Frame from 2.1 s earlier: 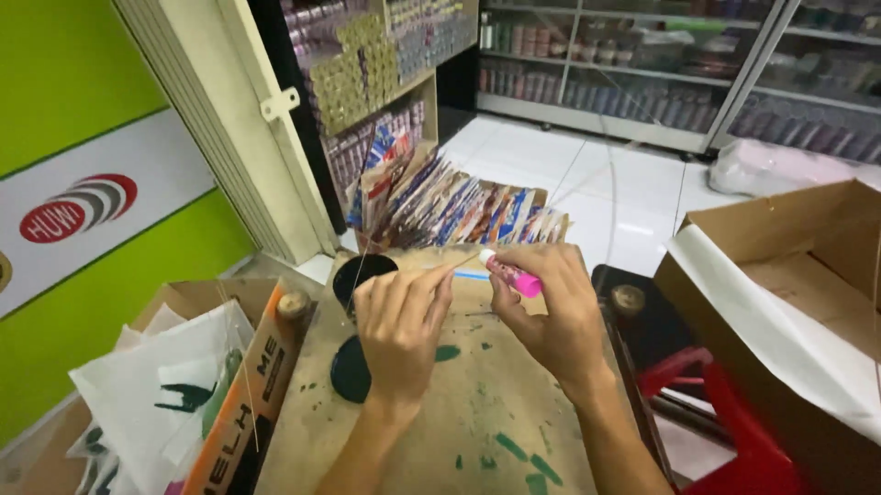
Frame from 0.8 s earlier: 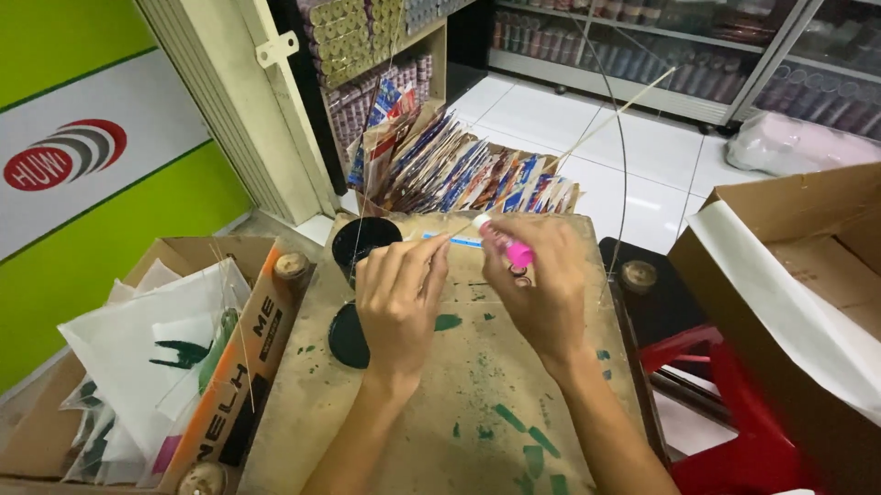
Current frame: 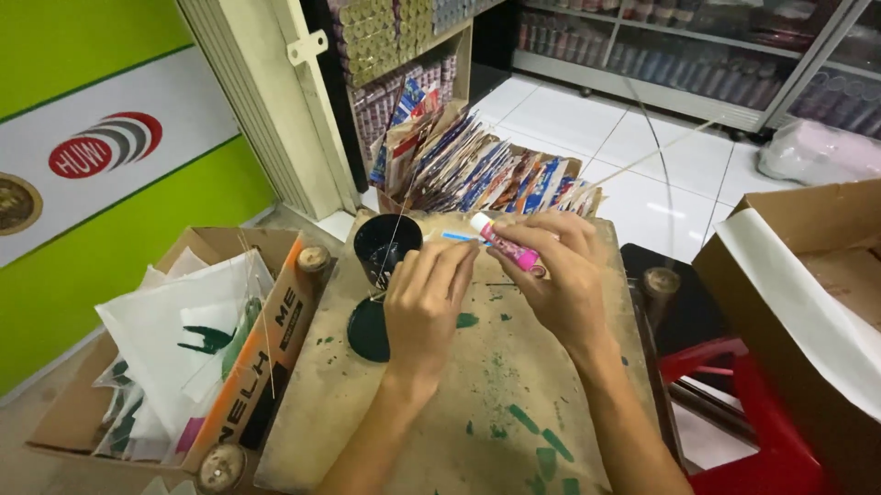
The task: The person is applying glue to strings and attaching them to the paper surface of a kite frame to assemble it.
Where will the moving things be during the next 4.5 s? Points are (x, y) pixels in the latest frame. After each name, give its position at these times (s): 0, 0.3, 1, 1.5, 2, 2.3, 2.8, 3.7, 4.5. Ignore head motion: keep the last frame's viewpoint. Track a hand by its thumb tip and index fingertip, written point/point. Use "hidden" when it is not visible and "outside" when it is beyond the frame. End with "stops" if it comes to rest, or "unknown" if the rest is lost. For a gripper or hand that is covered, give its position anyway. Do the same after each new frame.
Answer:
pink glue stick: (505, 243) (508, 249) (528, 254) (514, 257) (511, 259) (519, 250) (565, 226) (520, 250) (512, 256)
bamboo kite frame with strings: (592, 186) (595, 197) (587, 163) (591, 162) (604, 161) (598, 164) (588, 168) (607, 202) (580, 179)
left hand: (473, 250)/(474, 246) (481, 259)/(480, 253) (460, 251)/(462, 247) (466, 250)/(470, 246) (467, 251)/(472, 250) (463, 251)/(468, 249) (459, 254)/(463, 250) (461, 278)/(452, 257) (450, 260)/(452, 260)
right hand: (490, 247)/(495, 229) (496, 248)/(500, 239) (500, 248)/(511, 230) (496, 253)/(500, 242) (497, 260)/(492, 242) (502, 249)/(502, 231) (545, 221)/(558, 205) (515, 252)/(520, 245) (495, 255)/(497, 242)

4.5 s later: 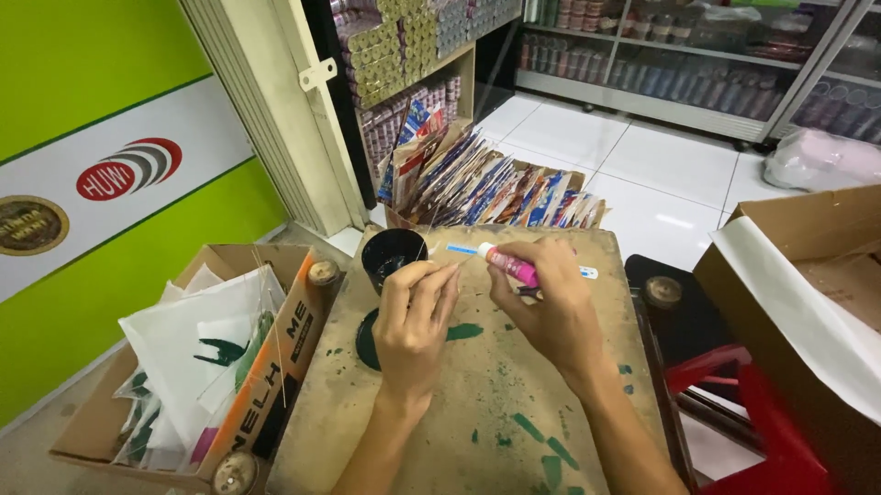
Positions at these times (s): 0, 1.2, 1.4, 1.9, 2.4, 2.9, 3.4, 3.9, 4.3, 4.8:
pink glue stick: (509, 265) (544, 239) (526, 251) (529, 259) (522, 254) (513, 280) (508, 278) (505, 280) (516, 268) (609, 225)
bamboo kite frame with strings: (571, 193) (548, 191) (589, 203) (586, 227) (579, 205) (580, 192) (564, 194) (565, 193) (571, 182) (653, 142)
left hand: (451, 270)/(452, 270) (445, 267)/(447, 268) (455, 269)/(455, 272) (464, 274)/(462, 273) (452, 269)/(448, 275) (459, 282)/(453, 278) (457, 287)/(453, 280) (455, 276)/(453, 279) (454, 270)/(454, 273) (529, 219)/(521, 209)
right hand: (494, 265)/(494, 253) (524, 242)/(538, 226) (513, 255)/(532, 235) (522, 265)/(540, 258) (514, 261)/(527, 244) (487, 287)/(498, 267) (488, 290)/(493, 271) (486, 287)/(493, 273) (495, 270)/(502, 254) (587, 229)/(611, 202)

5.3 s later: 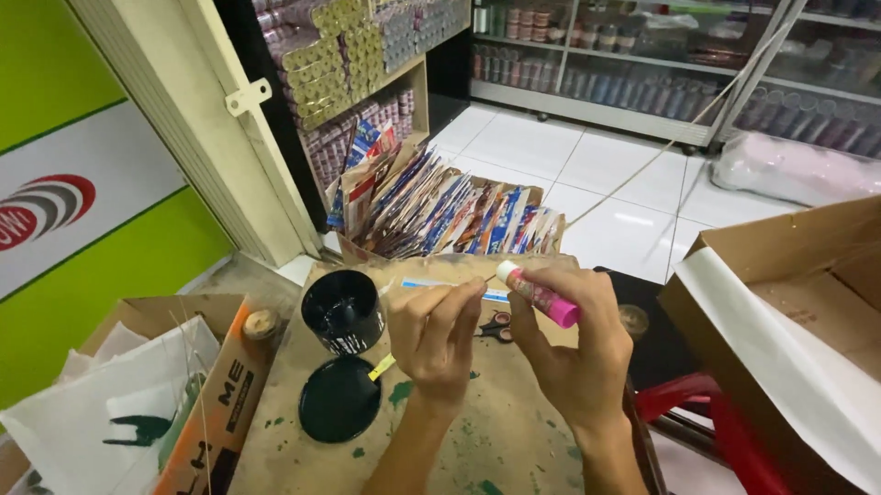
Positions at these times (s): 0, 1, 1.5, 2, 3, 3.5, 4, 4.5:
pink glue stick: (538, 294) (539, 285) (561, 267) (569, 255) (519, 283) (509, 291) (495, 294) (492, 301)
bamboo kite frame with strings: (624, 183) (613, 176) (633, 190) (650, 194) (563, 186) (571, 174) stops
left hand: (482, 295)/(474, 283) (474, 293)/(467, 286) (483, 291)/(475, 282) (490, 295)/(467, 258) (396, 284)/(401, 274) (434, 297)/(436, 287) (444, 297)/(445, 287) (442, 297)/(448, 285)
right hand: (514, 296)/(528, 274) (515, 293)/(533, 266) (532, 275)/(563, 249) (546, 260)/(570, 244) (499, 293)/(512, 267) (486, 293)/(505, 271) (471, 297)/(491, 272) (468, 304)/(484, 280)

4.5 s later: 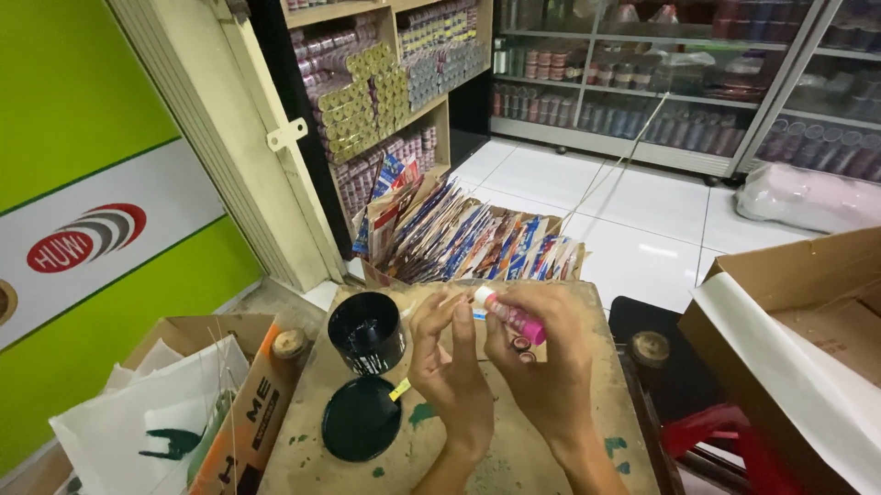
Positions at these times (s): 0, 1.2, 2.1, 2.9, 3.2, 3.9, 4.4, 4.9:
pink glue stick: (511, 315) (506, 306) (526, 293) (540, 290) (570, 274) (620, 281) (638, 283) (625, 284)
bamboo kite frame with strings: (581, 201) (582, 212) (590, 226) (586, 249) (550, 252) (497, 262) (494, 243) (501, 248)
left hand: (464, 312)/(469, 301) (460, 301)/(467, 294) (453, 300)/(467, 293) (419, 301)/(425, 293) (386, 298)/(398, 289) (297, 296)/(307, 288) (262, 302)/(268, 293) (275, 298)/(276, 292)
right hand: (489, 318)/(503, 294) (484, 315)/(494, 287) (509, 299)/(516, 274) (518, 295)/(531, 268) (549, 283)/(561, 256) (594, 278)/(629, 261) (609, 273)/(651, 264) (596, 277)/(631, 266)

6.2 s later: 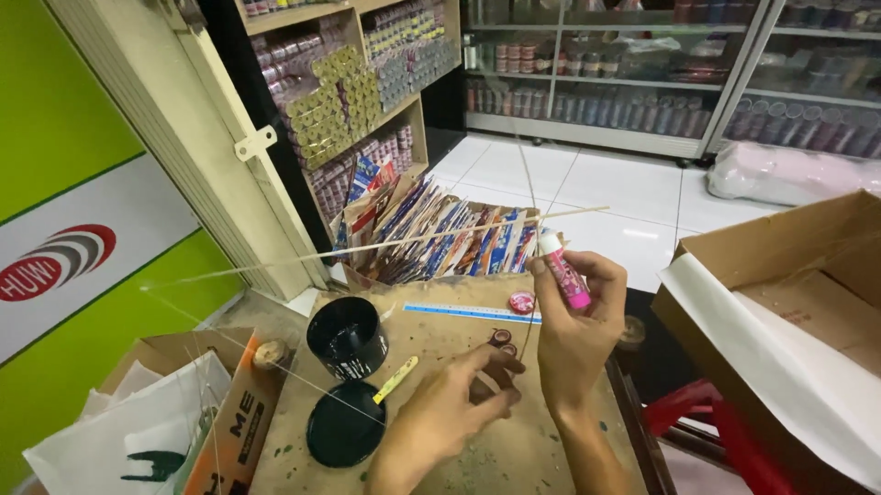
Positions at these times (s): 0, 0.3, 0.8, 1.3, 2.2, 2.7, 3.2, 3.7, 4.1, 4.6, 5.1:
pink glue stick: (564, 271) (579, 272) (528, 291) (528, 296) (516, 303) (529, 296) (511, 307) (551, 285) (542, 294) (525, 301) (529, 296)
bamboo kite frame with strings: (420, 238) (551, 256) (409, 288) (329, 325) (363, 376) (362, 374) (363, 373) (352, 365) (354, 361) (350, 363) (344, 366)
left hand: (517, 393)/(521, 369) (476, 353)/(476, 328) (449, 295)/(442, 299) (431, 298)/(425, 292) (467, 297)/(459, 297) (466, 305)/(455, 299) (462, 301)/(453, 298) (460, 307)/(450, 303) (466, 306)/(454, 302) (462, 304)/(449, 300) (454, 301)/(443, 301)
right hand: (540, 264)/(565, 257) (550, 265)/(580, 254) (501, 297)/(527, 272) (502, 300)/(525, 279) (488, 305)/(511, 281) (501, 300)/(525, 276) (477, 305)/(500, 282) (524, 288)/(544, 262) (514, 294)/(530, 274) (496, 304)/(518, 279) (503, 299)/(521, 275)

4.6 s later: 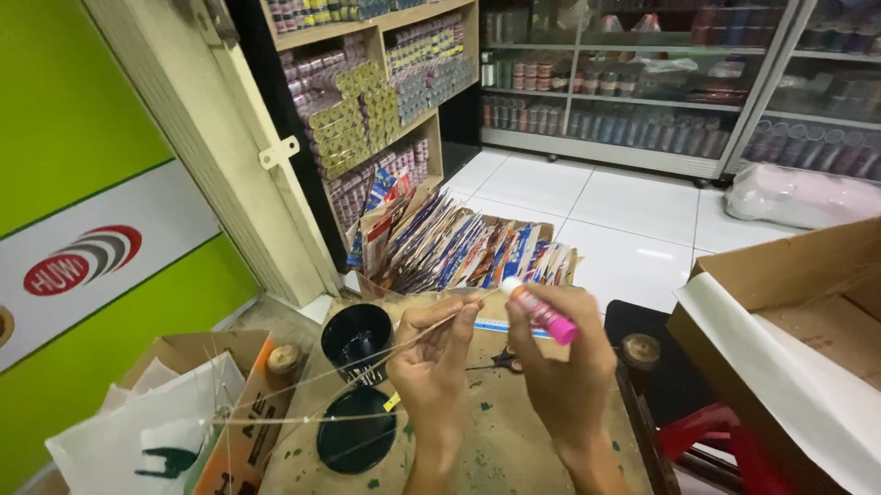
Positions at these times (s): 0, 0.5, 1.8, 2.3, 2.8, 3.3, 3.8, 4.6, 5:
pink glue stick: (538, 311) (543, 306) (529, 301) (537, 305) (620, 285) (636, 272) (491, 312) (518, 295) (480, 331)
bamboo kite frame with strings: (365, 364) (359, 367) (365, 347) (367, 335) (413, 291) (458, 269) (521, 282) (536, 257) (543, 247)
left hand: (475, 312)/(463, 308) (468, 308)/(457, 308) (475, 295)/(462, 298) (500, 307)/(489, 293) (331, 343)/(312, 321) (373, 322)/(368, 301) (462, 327)/(455, 301) (407, 346)/(402, 326) (423, 341)/(427, 311)
right hand: (510, 313)/(532, 288) (516, 307)/(535, 285) (507, 299)/(535, 286) (518, 306)/(533, 299) (601, 278)/(633, 278) (620, 261)/(646, 263) (487, 316)/(492, 312) (515, 303)/(525, 295) (457, 334)/(467, 314)

